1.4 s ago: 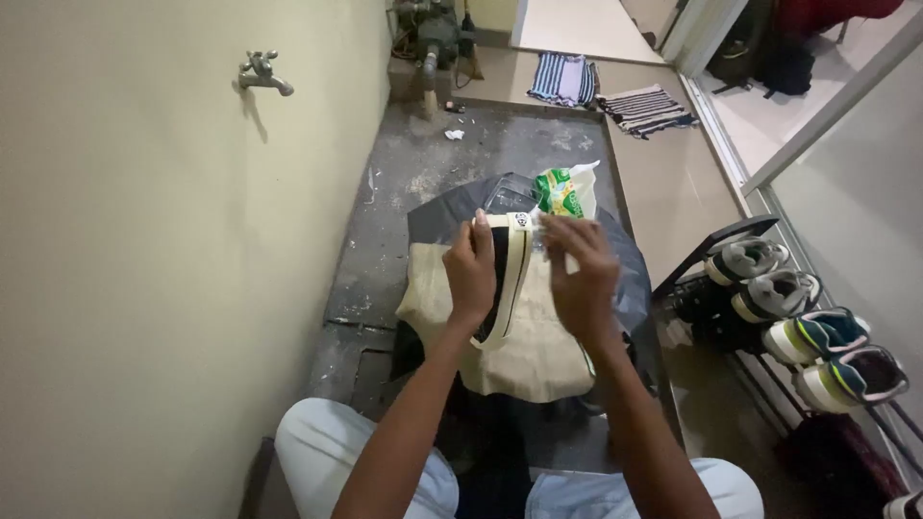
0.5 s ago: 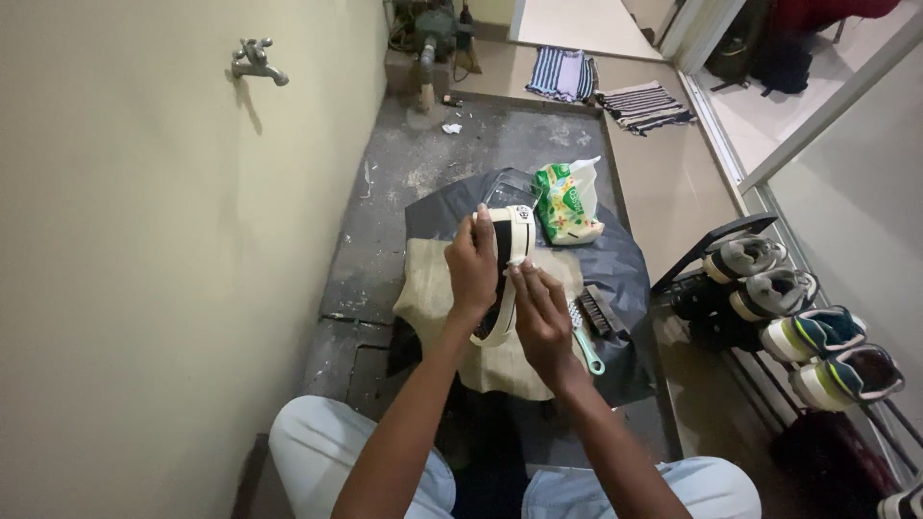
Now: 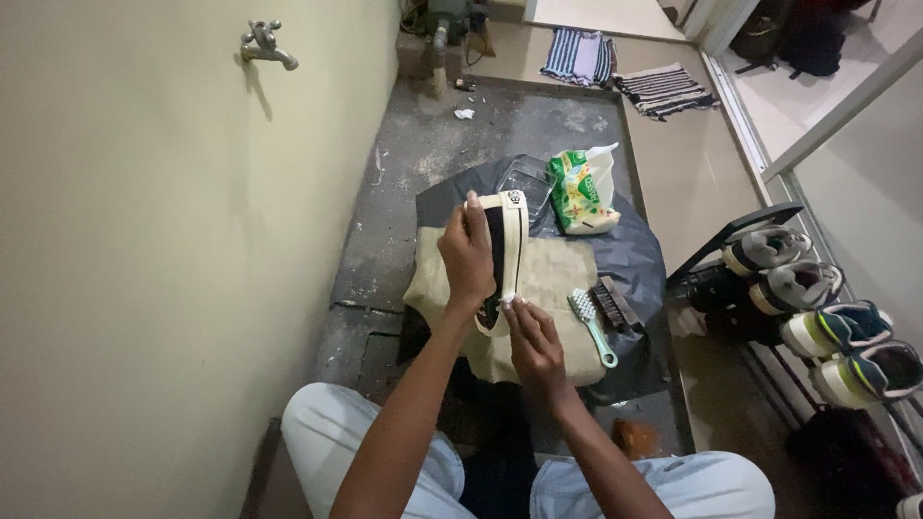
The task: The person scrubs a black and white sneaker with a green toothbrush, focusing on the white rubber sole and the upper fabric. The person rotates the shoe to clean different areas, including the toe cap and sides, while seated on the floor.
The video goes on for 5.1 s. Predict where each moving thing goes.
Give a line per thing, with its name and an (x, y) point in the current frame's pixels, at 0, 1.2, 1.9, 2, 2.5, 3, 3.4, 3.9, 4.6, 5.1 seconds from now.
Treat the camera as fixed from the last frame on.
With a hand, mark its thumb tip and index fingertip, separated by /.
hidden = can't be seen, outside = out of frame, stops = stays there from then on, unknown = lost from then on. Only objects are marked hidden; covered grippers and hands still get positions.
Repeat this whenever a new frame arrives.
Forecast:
black and white sneaker: (503, 259) (492, 254) (499, 288) (510, 292) (518, 312) (504, 299) (503, 307) (492, 283) stops
green handled brush: (593, 329) (593, 329) (593, 329) (593, 329) (602, 330) (590, 323) (583, 277) (549, 267) (546, 271) (519, 281)
crumpled white tissue: (508, 300) (500, 279) (565, 333) (560, 305) (542, 302) stops
left hand: (467, 199)/(484, 231) (453, 198)/(470, 226) (539, 182)/(523, 211) (553, 207)/(539, 233) (574, 252)/(542, 266) (561, 255)/(530, 265) (541, 257)/(532, 263) (512, 253)/(494, 240) (453, 344)/(450, 315) (455, 343)/(453, 305)
right hand: (515, 320)/(502, 304) (511, 299)/(498, 282) (574, 332)/(577, 314) (582, 324)/(585, 295) (597, 352)/(600, 347) (610, 344)/(605, 343) (597, 313)/(594, 313) (550, 321)/(552, 291) (548, 314)/(553, 290) (536, 332)/(532, 306)

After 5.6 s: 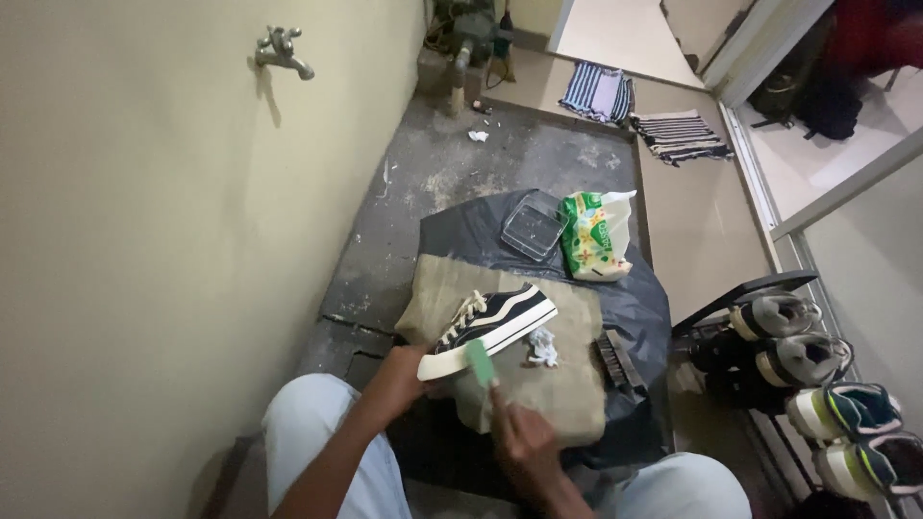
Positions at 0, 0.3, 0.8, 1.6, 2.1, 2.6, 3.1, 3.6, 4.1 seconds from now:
black and white sneaker: (487, 329) (483, 329) (489, 326) (534, 347) (513, 338) (519, 325) (500, 312) stops
green handled brush: (485, 372) (549, 330) (520, 353) (584, 386) (573, 381) (551, 386) (525, 386) (538, 371) (540, 374)
left hand: (443, 386)/(442, 361) (445, 387)/(445, 355) (446, 381)/(444, 348) (497, 399)/(510, 354) (477, 372)/(475, 323) (521, 321)/(503, 276) (490, 293)/(495, 261) (478, 300)/(484, 267) (473, 301)/(485, 270)
right hand: (494, 407)/(495, 392) (553, 365)/(555, 341) (492, 408)/(525, 366) (573, 422)/(579, 387) (551, 408)/(560, 382) (535, 419)/(531, 394) (519, 423)/(521, 408) (527, 408)/(526, 385) (523, 408)/(533, 375)

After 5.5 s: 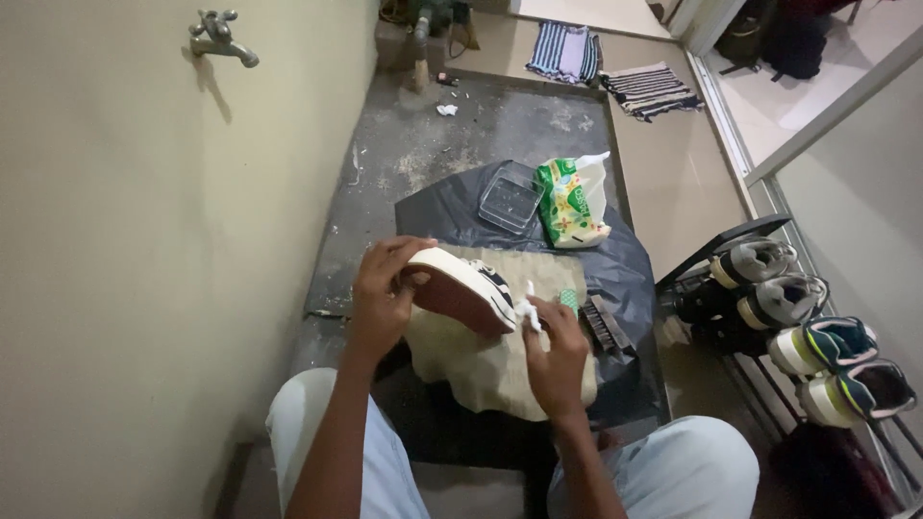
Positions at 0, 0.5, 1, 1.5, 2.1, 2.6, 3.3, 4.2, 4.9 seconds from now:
black and white sneaker: (463, 290) (454, 288) (455, 290) (462, 296) (483, 299) (483, 298) (476, 297) (474, 292) (477, 287)
crumpled white tissue: (528, 307) (495, 302) (491, 294) (502, 302) (522, 325) (564, 343) (547, 331) (520, 303) (517, 291)
left hand: (423, 269)/(431, 241) (418, 272)/(428, 244) (427, 276)/(434, 247) (434, 279)/(447, 251) (461, 286)/(475, 259) (462, 281)/(477, 254) (437, 295)/(461, 257) stops
right hand: (530, 318)/(527, 297) (501, 309)/(501, 279) (494, 312)/(489, 283) (513, 317)/(503, 296) (524, 333)/(519, 322) (565, 342)/(561, 318) (552, 334)/(554, 315) (517, 327)/(520, 302) (517, 324)/(514, 316)

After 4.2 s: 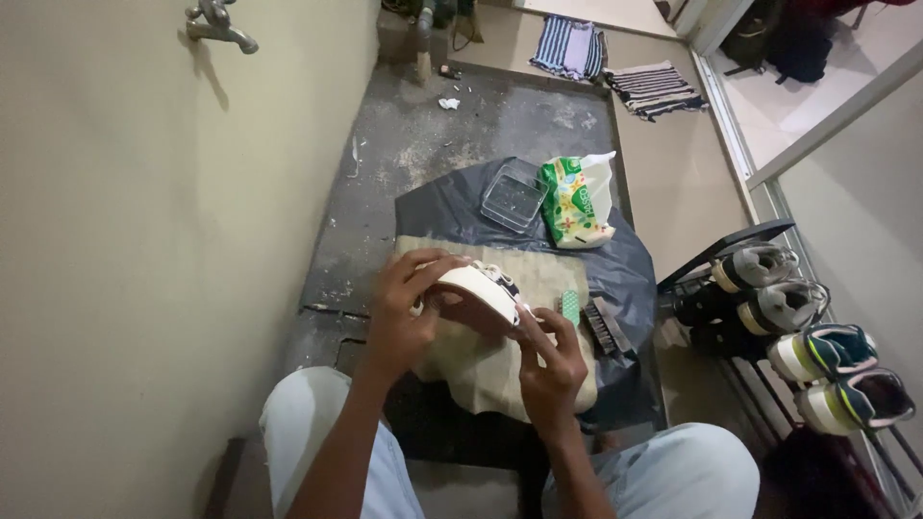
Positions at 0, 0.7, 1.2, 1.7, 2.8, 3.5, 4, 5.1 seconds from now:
green handled brush: (571, 311) (571, 311) (571, 311) (571, 311) (571, 337) (540, 364) (534, 372) (534, 338)
crumpled white tissue: (526, 311) (523, 304) (527, 309) (525, 325) (541, 285) stops
left hand: (435, 295)/(460, 261) (439, 297)/(466, 263) (453, 282)/(472, 256) (459, 278)/(473, 249) (477, 321)/(466, 273) (489, 321)/(483, 280) (485, 319)/(476, 280) (494, 335)/(483, 285)
right hand: (520, 332)/(523, 308) (520, 329)/(517, 321) (529, 322)/(518, 321) (529, 334)/(522, 331) (573, 358)/(584, 346) (559, 388)/(561, 364) (566, 400)/(569, 371) (580, 365)/(578, 347)

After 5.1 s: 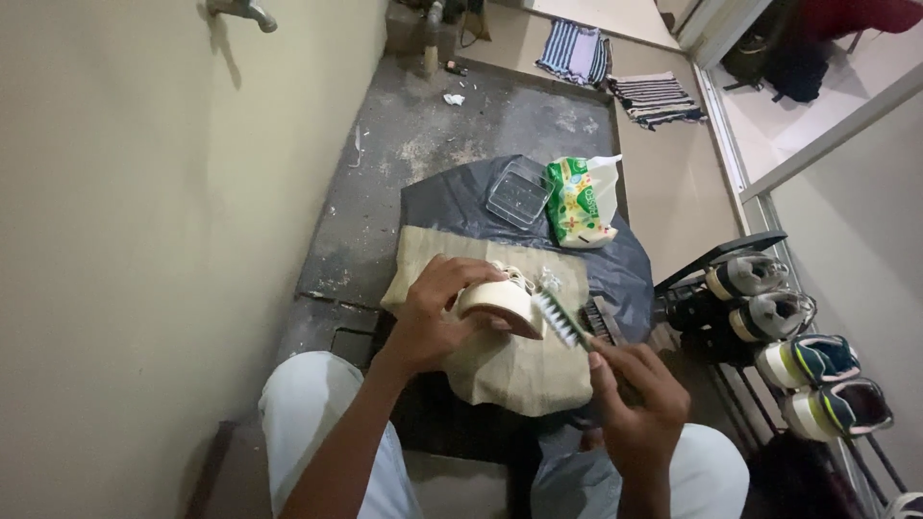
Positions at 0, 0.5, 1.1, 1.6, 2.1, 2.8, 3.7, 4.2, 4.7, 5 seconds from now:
green handled brush: (565, 323) (547, 322) (548, 358) (550, 332) (559, 335) (549, 337) (541, 362) (565, 319) (531, 315) (552, 354)
left hand: (508, 326)/(501, 276) (520, 338)/(516, 288) (517, 334)/(517, 289) (524, 342)/(519, 292) (522, 342)/(521, 290) (522, 336)/(521, 288) (505, 317)/(497, 271) (487, 303)/(488, 263) (487, 307)/(491, 269) (496, 313)/(500, 273)
right hand: (592, 359)/(590, 341) (582, 360)/(576, 334) (591, 389)/(579, 366) (587, 364)/(576, 350) (592, 368)/(595, 357) (586, 371)/(578, 353) (532, 401)/(542, 375) (559, 366)/(573, 336) (534, 363)/(543, 330) (546, 397)/(557, 373)

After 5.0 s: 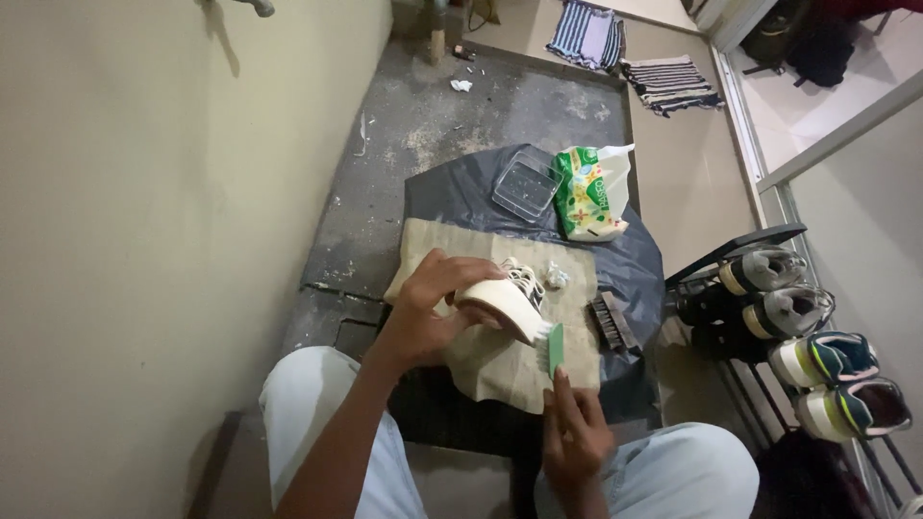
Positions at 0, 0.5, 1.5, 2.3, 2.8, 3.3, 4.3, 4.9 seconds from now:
black and white sneaker: (502, 303) (500, 300) (493, 290) (488, 287) (483, 283) stops
green handled brush: (555, 353) (586, 341) (535, 335) (543, 332) (539, 335) (580, 330) stops
crumpled white tissue: (557, 275) (557, 275) (557, 275) (557, 275) (557, 275) (557, 275) (523, 302) (523, 306)
left hand: (497, 313)/(500, 272) (489, 307)/(498, 269) (467, 293)/(476, 256) (464, 286)/(468, 250) (459, 280)/(462, 246) (457, 274)/(453, 239) (434, 276)/(467, 248) (434, 282)/(466, 248)
right hand: (549, 397)/(560, 373) (583, 384)/(594, 359) (505, 380)/(533, 351) (497, 382)/(542, 347) (503, 376)/(535, 342) (568, 311)/(573, 292) (518, 319)/(522, 299) (513, 319)/(525, 298)

